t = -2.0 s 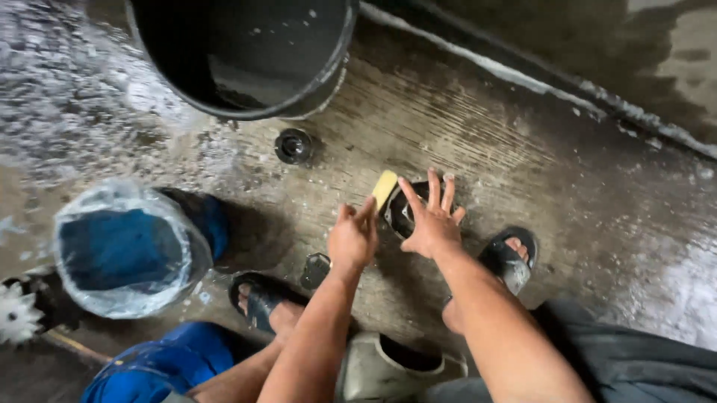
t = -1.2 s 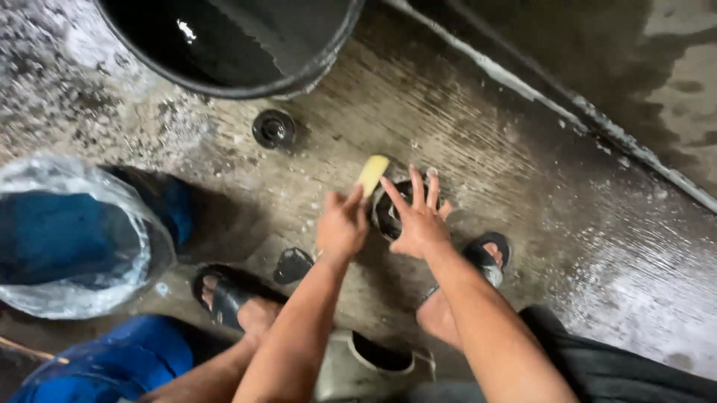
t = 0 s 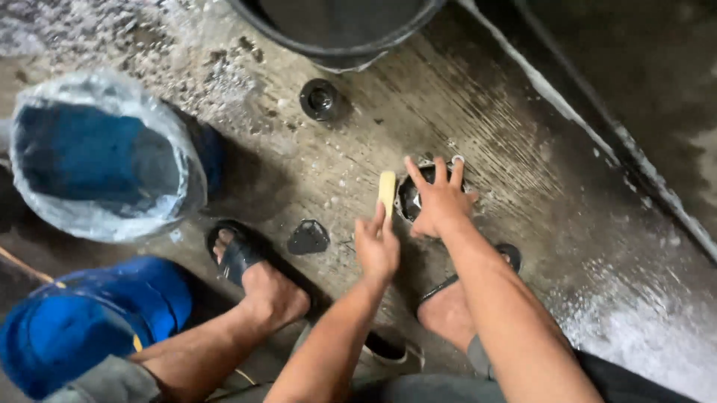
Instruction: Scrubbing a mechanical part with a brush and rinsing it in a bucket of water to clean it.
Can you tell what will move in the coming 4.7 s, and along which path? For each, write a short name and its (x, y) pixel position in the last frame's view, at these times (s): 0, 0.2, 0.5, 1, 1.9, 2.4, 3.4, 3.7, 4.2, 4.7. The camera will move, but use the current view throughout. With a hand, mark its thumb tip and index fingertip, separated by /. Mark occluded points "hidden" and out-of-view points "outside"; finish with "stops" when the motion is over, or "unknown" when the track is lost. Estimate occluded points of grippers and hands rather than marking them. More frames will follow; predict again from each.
wire brush with yellow wooden handle: (384, 218) (392, 238) (387, 209) (388, 244) (379, 178) (393, 170) (363, 232) (362, 241) (347, 267) (320, 254)
round metal alternator housing: (431, 193) (432, 191) (435, 188) (430, 194) (426, 185) (425, 193) (425, 201) (420, 195) (393, 228) (366, 234)
left hand: (387, 217)/(379, 215) (393, 237)/(393, 240) (388, 202)/(382, 198) (387, 241)/(381, 229) (387, 186)/(393, 168) (399, 175)/(406, 155) (379, 231)/(363, 217) (376, 240)/(371, 242) (353, 271)/(343, 241) (326, 251)/(325, 245)
right hand: (418, 236)/(409, 163) (417, 236)/(410, 161) (417, 233)/(413, 155) (409, 235)/(410, 161) (404, 225)/(410, 156) (403, 230)/(411, 161) (449, 194)/(461, 183) (448, 201)/(461, 186) (399, 239)/(403, 211) (383, 253)/(376, 224)

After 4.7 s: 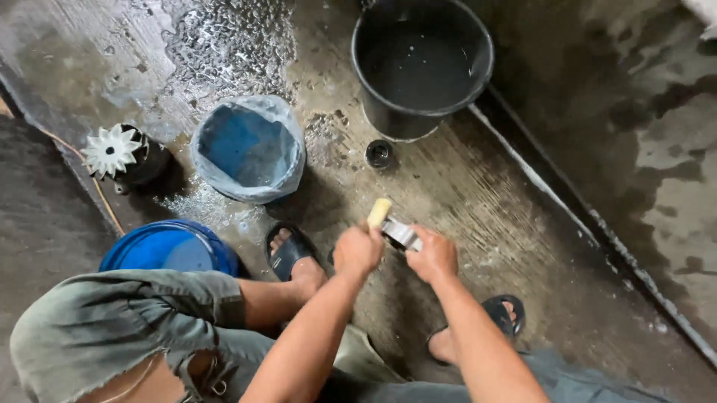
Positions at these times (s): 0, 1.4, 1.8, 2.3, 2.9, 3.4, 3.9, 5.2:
wire brush with yellow wooden handle: (367, 234) (398, 232) (423, 225) (407, 252) (427, 259) (406, 244) (393, 239) (406, 246)
round metal alternator housing: (400, 235) (421, 236) (432, 261) (441, 250) (439, 249) (438, 250) (445, 244) (445, 241)
left hand: (375, 227)/(370, 232) (402, 221)/(397, 215) (429, 217)/(426, 213) (417, 245)/(401, 246) (431, 246)/(429, 241) (417, 228)/(414, 233) (404, 226)/(403, 222) (406, 227)/(401, 216)
right hand: (411, 251)/(409, 230) (416, 244)/(412, 251) (437, 242)/(425, 248) (462, 233)/(456, 246) (458, 237)/(457, 246) (457, 240)/(455, 252) (474, 206)/(468, 230) (447, 209)/(469, 232)

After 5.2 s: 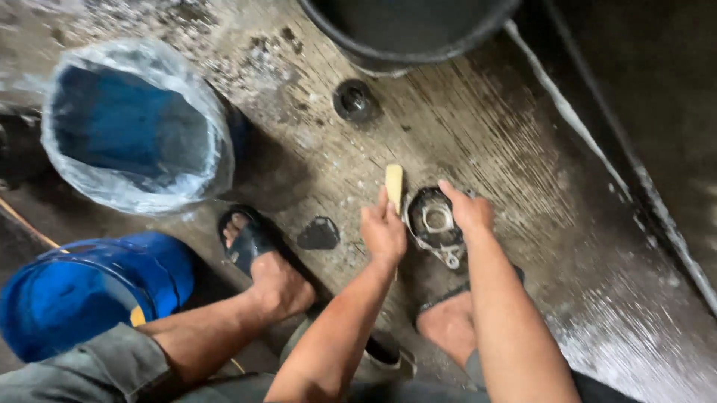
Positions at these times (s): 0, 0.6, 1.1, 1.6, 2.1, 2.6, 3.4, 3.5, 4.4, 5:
wire brush with yellow wooden handle: (393, 213) (389, 256) (358, 137) (370, 123) stops
round metal alternator housing: (439, 221) (427, 221) (432, 206) (447, 126) (445, 122) (450, 143) (431, 144) (411, 144) (414, 258) (439, 250)
left hand: (390, 206)/(384, 190) (386, 250)/(379, 236) (422, 117)/(449, 87) (397, 45)/(415, 20) outside (529, 81)/(503, 96) (443, 148)/(446, 139) (407, 181)/(401, 148) (366, 275)/(358, 236) (345, 168)/(351, 137)
right hand: (442, 185)/(470, 203) (439, 187)/(456, 216) (428, 168)/(454, 181) (436, 133)/(452, 107) (448, 116)/(450, 102) (447, 124)/(464, 113) (409, 171)/(427, 146) (410, 190)/(420, 169) (413, 273)/(433, 254) (460, 230)/(470, 228)

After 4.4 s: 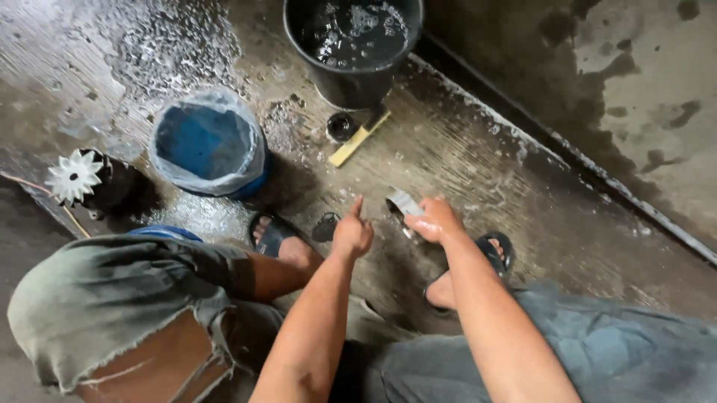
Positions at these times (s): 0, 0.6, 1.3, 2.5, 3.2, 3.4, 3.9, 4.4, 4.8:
wire brush with yellow wooden handle: (358, 139) (358, 139) (359, 127) (227, 160) (180, 162) (204, 181) (381, 205) (396, 220) (405, 220)
round metal alternator housing: (406, 213) (424, 205) (409, 194) (413, 201) (428, 192) (430, 193) (429, 183) (430, 178) (425, 175)
left hand: (368, 222)/(359, 199) (343, 152)/(345, 136) (340, 145)/(346, 122) (232, 167)/(230, 170) (172, 153)/(180, 158) (204, 188)/(213, 192) (384, 209)/(386, 201) (413, 210)/(412, 209) (416, 210)/(414, 213)
right hand: (406, 220)/(421, 212) (435, 183)/(444, 184) (408, 177)/(424, 179) (410, 180)/(425, 182) (434, 161)/(449, 171) (438, 159)/(458, 173) (432, 154)/(446, 164) (431, 148)/(446, 160) (420, 143)/(443, 148)

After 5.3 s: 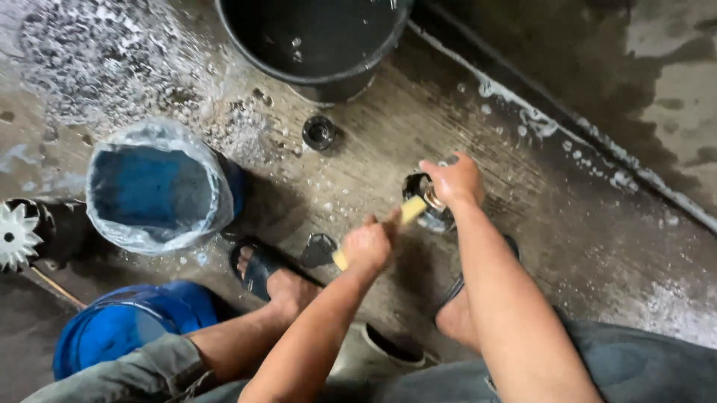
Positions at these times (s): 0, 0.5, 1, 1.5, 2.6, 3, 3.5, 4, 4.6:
wire brush with yellow wooden handle: (380, 232) (371, 207) (403, 248) (374, 224) (362, 215) (379, 219) (394, 236) (370, 240) (387, 239)
round metal alternator housing: (431, 198) (427, 191) (427, 193) (430, 194) (411, 165) (404, 168) (406, 192) (418, 200) (421, 191)
left hand: (385, 232)/(402, 215) (380, 214)/(395, 189) (407, 248)/(412, 233) (383, 222)/(398, 210) (377, 208)/(376, 194) (383, 220)/(385, 210) (398, 232)/(403, 236) (385, 239)/(389, 218) (389, 244)/(393, 232)
right hand: (422, 167)/(449, 163) (419, 161)/(441, 161) (416, 165)/(437, 164) (422, 164)/(444, 159) (407, 177)/(425, 147) (402, 180)/(425, 164) (397, 184)/(412, 162) (414, 192)/(423, 170) (422, 186)/(429, 166)

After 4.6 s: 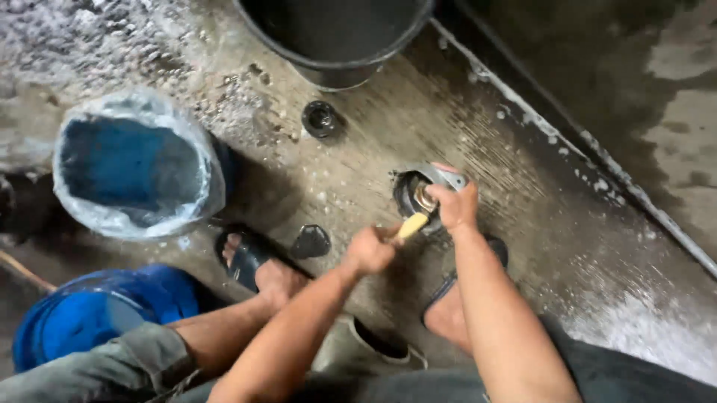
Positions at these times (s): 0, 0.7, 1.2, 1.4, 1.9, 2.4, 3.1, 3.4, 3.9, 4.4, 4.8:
wire brush with yellow wooden handle: (389, 243) (368, 232) (378, 243) (389, 240) (362, 201) (368, 221) (385, 245) (374, 236) (395, 242) (366, 205) (366, 200)
round metal alternator housing: (426, 196) (430, 196) (426, 199) (426, 201) (425, 200) (427, 195) (414, 198) (410, 187) (414, 181) (426, 179) (426, 178)
left hand: (392, 249)/(395, 236) (382, 246)/(379, 231) (394, 250)/(403, 219) (401, 240)/(401, 231) (374, 208)/(395, 192) (384, 223)/(394, 198) (395, 238)/(391, 254) (394, 235)/(393, 213) (409, 238)/(402, 233) (388, 207)/(396, 185) (384, 203)/(400, 186)
right hand: (428, 192)/(436, 171) (431, 189)/(442, 169) (429, 191)/(439, 174) (432, 192)/(443, 178) (427, 192)/(441, 179) (424, 187)/(439, 169) (397, 186)/(421, 182) (393, 176)/(408, 169) (406, 168)/(419, 166) (414, 167)/(431, 152) (417, 166)/(437, 150)

